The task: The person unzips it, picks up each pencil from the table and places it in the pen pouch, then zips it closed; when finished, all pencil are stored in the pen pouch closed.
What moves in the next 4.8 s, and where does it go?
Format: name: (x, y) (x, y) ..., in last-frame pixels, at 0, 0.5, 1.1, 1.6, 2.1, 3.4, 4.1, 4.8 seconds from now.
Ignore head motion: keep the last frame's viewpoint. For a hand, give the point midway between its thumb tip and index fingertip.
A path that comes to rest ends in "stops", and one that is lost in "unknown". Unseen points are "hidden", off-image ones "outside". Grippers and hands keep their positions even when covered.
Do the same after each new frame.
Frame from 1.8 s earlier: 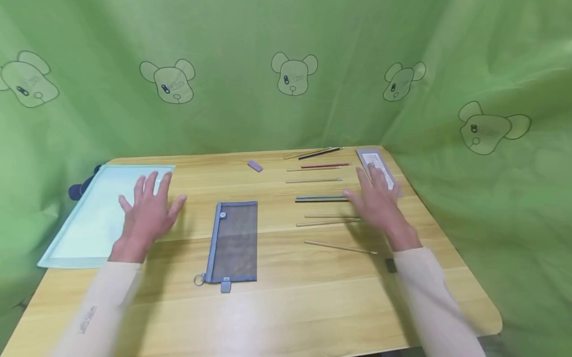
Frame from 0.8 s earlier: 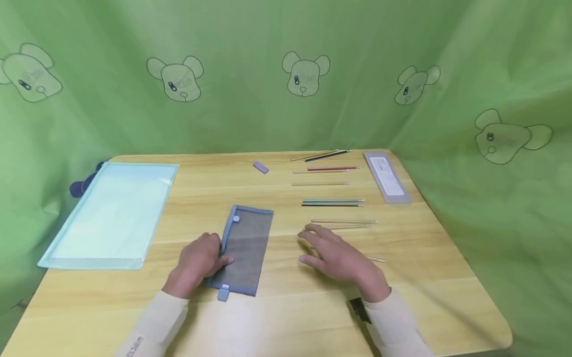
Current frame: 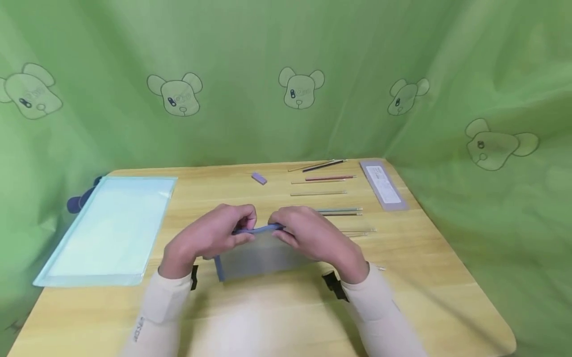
blue mesh zipper pen pouch: (264, 253) (268, 232) (264, 228) (265, 246) (266, 248) (263, 243) (263, 244) (255, 241)
left hand: (266, 235) (241, 218) (239, 210) (253, 223) (254, 231) (247, 230) (244, 231) (234, 230)
right hand: (285, 230) (294, 218) (293, 219) (270, 217) (265, 222) (265, 217) (266, 219) (269, 220)

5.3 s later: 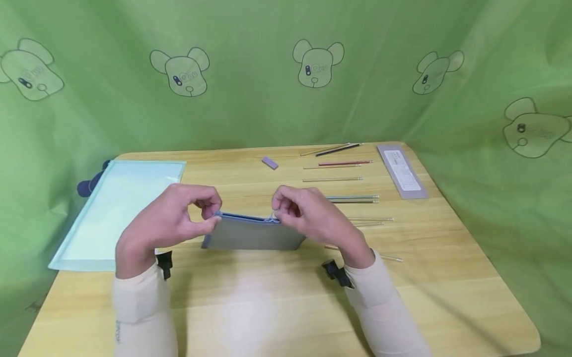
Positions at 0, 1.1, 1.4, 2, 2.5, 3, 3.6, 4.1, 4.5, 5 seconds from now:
blue mesh zipper pen pouch: (256, 233) (250, 221) (251, 222) (250, 223) (238, 224) (240, 228) (241, 240) (234, 237) (228, 231) (224, 241)
left hand: (227, 219) (206, 215) (207, 217) (211, 216) (215, 217) (221, 219) (238, 224) (249, 220) (239, 212) (246, 224)
right hand: (292, 213) (331, 199) (332, 201) (329, 199) (295, 213) (276, 218) (279, 221) (272, 224) (269, 227) (269, 229)

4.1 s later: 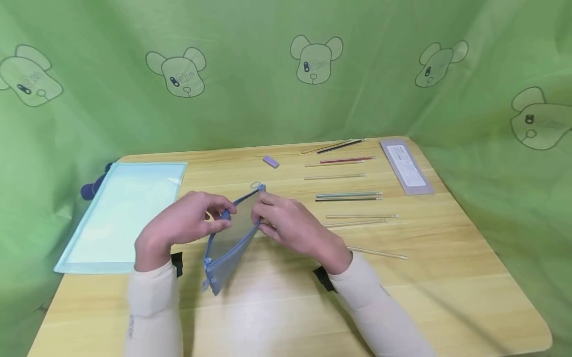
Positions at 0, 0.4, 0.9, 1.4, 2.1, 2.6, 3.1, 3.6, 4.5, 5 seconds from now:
blue mesh zipper pen pouch: (233, 238) (228, 232) (224, 242) (228, 234) (229, 234) (221, 234) stops
yellow wooden pencil: (371, 252) (371, 252) (371, 252) (371, 252) (371, 252) (371, 252) (371, 252) (346, 245) (343, 253) (341, 255)
left hand: (248, 220) (238, 212) (247, 224) (249, 219) (243, 214) stops
right hand: (272, 225) (269, 227) (269, 229) (269, 232) (269, 235) (279, 227) (343, 228) (362, 247) (359, 252) (361, 255)

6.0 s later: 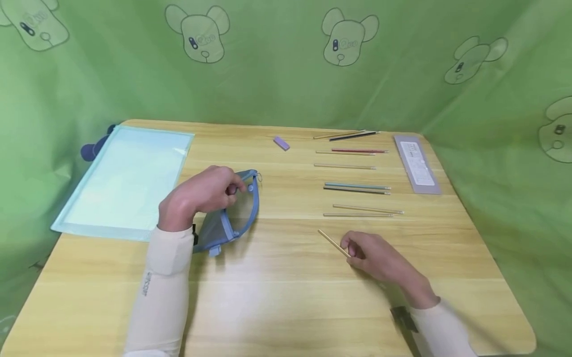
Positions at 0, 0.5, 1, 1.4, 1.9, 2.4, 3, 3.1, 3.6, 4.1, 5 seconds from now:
blue mesh zipper pen pouch: (230, 213) (230, 213) (230, 213) (232, 212) (235, 211) (242, 210) (247, 200) (247, 199) (253, 192) (253, 190) (245, 187)
yellow wooden pencil: (349, 256) (337, 260) (327, 238) (298, 213) (269, 207) (272, 201) (270, 194) (271, 193) (276, 191) hidden hidden
left hand: (252, 194) (253, 194) (253, 193) (253, 194) (256, 192) (268, 194) (275, 188) (276, 186) (278, 185) (276, 181) (264, 177)
right hand: (358, 254) (350, 257) (343, 230) (316, 206) (284, 203) (277, 193) (276, 186) (277, 185) (280, 183) (275, 188) (333, 193)

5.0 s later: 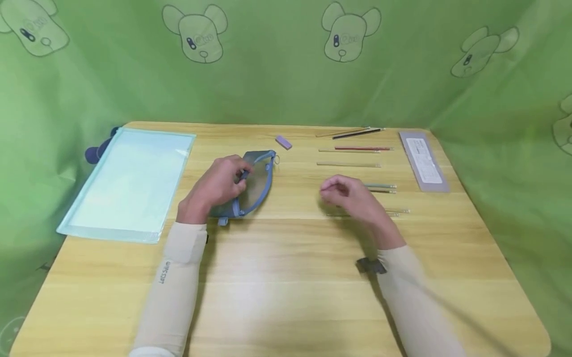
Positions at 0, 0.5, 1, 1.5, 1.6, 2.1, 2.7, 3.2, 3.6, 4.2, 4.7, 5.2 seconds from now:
yellow wooden pencil: (344, 216) (344, 216) (344, 216) (368, 220) (367, 221) (359, 220) (342, 230) (325, 228) (313, 205) (282, 187) (269, 197) (254, 191)
right hand: (335, 193) (381, 199) (372, 216) (371, 216) (370, 217) (366, 219) (349, 225) (336, 217) (331, 193) (305, 178) (289, 185) (278, 175)

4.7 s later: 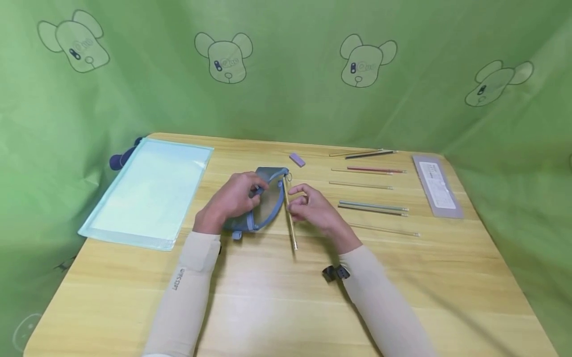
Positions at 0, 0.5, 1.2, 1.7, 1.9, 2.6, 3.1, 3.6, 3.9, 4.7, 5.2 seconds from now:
yellow wooden pencil: (290, 212) (273, 206) hidden hidden hidden hidden hidden hidden hidden hidden hidden
yellow wooden pencil: (383, 229) (383, 229) (383, 229) (383, 229) (383, 229) (383, 229) (376, 226) (366, 223) (353, 226) (326, 224) (318, 218)
right hand: (302, 200) (291, 190) (290, 190) (318, 197) (342, 206) (394, 223) (397, 224) (383, 226) (369, 226) (339, 223) (333, 217)

